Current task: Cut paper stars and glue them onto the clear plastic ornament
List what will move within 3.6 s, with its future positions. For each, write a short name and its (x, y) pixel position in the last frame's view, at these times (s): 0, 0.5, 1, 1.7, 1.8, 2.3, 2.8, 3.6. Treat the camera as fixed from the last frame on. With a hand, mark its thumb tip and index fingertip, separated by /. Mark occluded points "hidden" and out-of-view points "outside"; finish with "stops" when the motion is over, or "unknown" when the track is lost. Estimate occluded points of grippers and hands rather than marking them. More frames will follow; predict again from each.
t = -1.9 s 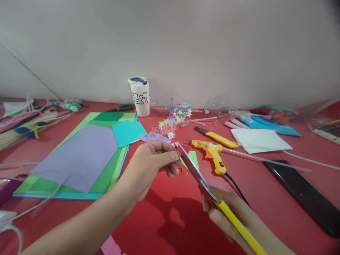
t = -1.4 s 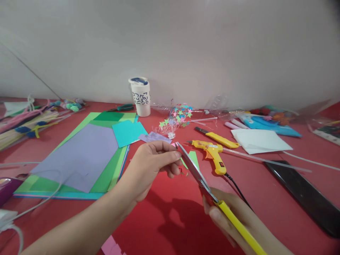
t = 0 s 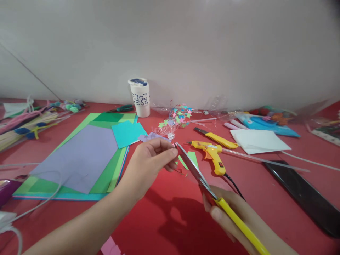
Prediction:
left hand: (180, 150)/(177, 155) (181, 154)/(179, 158) (184, 157)/(180, 159) (184, 158)/(179, 161) (183, 158)/(178, 162) (184, 157)/(179, 161) (184, 158)/(180, 163) (185, 162)/(180, 161)
right hand: (205, 204)/(213, 216) (211, 212)/(216, 219) (217, 208)/(222, 220) (212, 209)/(221, 223) (211, 210)/(220, 223) (208, 207)/(212, 220) (207, 207)/(213, 225) (208, 194)/(217, 212)

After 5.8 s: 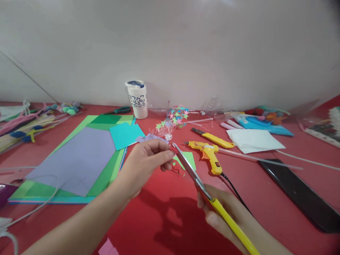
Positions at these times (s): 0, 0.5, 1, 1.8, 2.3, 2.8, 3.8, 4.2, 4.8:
scissors with yellow and red handles: hidden hidden hidden (209, 198) (209, 198) (211, 198) (211, 200) (212, 200) (213, 183)
small red paper star: (175, 152) (174, 152) (174, 153) (174, 153) (173, 151) (176, 154) (178, 155) (178, 155) (185, 171)
left hand: (175, 152)/(172, 156) (174, 152)/(172, 156) (173, 152)/(170, 158) (174, 153)/(171, 158) (172, 150)/(170, 155) (175, 155)/(174, 158) (179, 156)/(175, 163) (179, 157)/(176, 162) (185, 172)/(182, 174)

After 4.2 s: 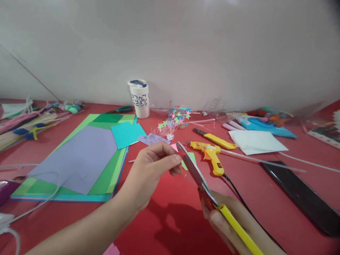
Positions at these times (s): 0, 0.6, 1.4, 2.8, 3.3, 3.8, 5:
scissors with yellow and red handles: (214, 201) (216, 184) (178, 202) (176, 199) stops
small red paper star: (181, 155) (187, 171) (170, 169) hidden hidden hidden hidden
clear plastic ornament with large paper stars: (169, 127) (169, 127) (169, 127) (168, 127) (179, 127) (202, 125) (212, 107)
left hand: (182, 157)/(179, 162) (187, 172)/(184, 174) (171, 173)/(167, 176) (163, 172)/(158, 171) (172, 153)/(167, 148) (177, 134)/(173, 131) (194, 135)/(181, 120)
right hand: (204, 205)/(213, 222) (201, 190)/(215, 201) (197, 213)/(189, 204) (165, 135)/(168, 131) (182, 143)/(187, 137) (208, 143)/(211, 133) unknown

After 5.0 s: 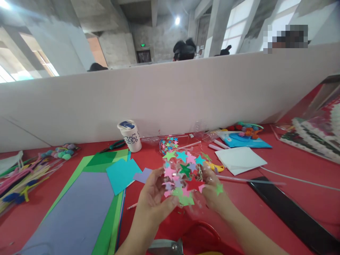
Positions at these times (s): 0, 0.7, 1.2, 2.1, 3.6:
clear plastic ornament with large paper stars: (183, 178) (183, 174) (175, 171) (168, 168) (168, 174)
left hand: (178, 191)/(167, 170) (164, 184)/(165, 172) (176, 187)/(177, 178) (174, 183)/(171, 184) (163, 182)/(162, 180)

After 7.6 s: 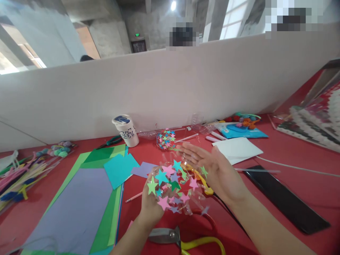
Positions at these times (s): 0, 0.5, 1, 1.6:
clear plastic ornament with large paper stars: (174, 188) (175, 189) (180, 192) (190, 210)
left hand: (168, 191)/(162, 183) (175, 197)/(166, 176) (168, 194)/(163, 178) (177, 201)/(183, 189)
right hand: (211, 144)/(184, 145) (192, 150)/(180, 158) (187, 174)/(182, 170) (198, 165)/(194, 166)

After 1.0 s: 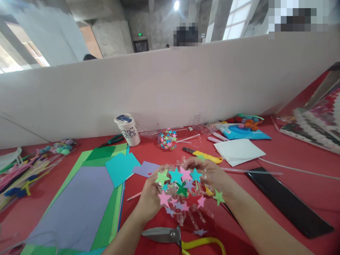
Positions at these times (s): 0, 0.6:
clear plastic ornament with large paper stars: (182, 192) (192, 210)
left hand: (169, 193)/(164, 177) (178, 200)/(185, 189)
right hand: (189, 174)/(184, 169) (200, 165)/(196, 166)

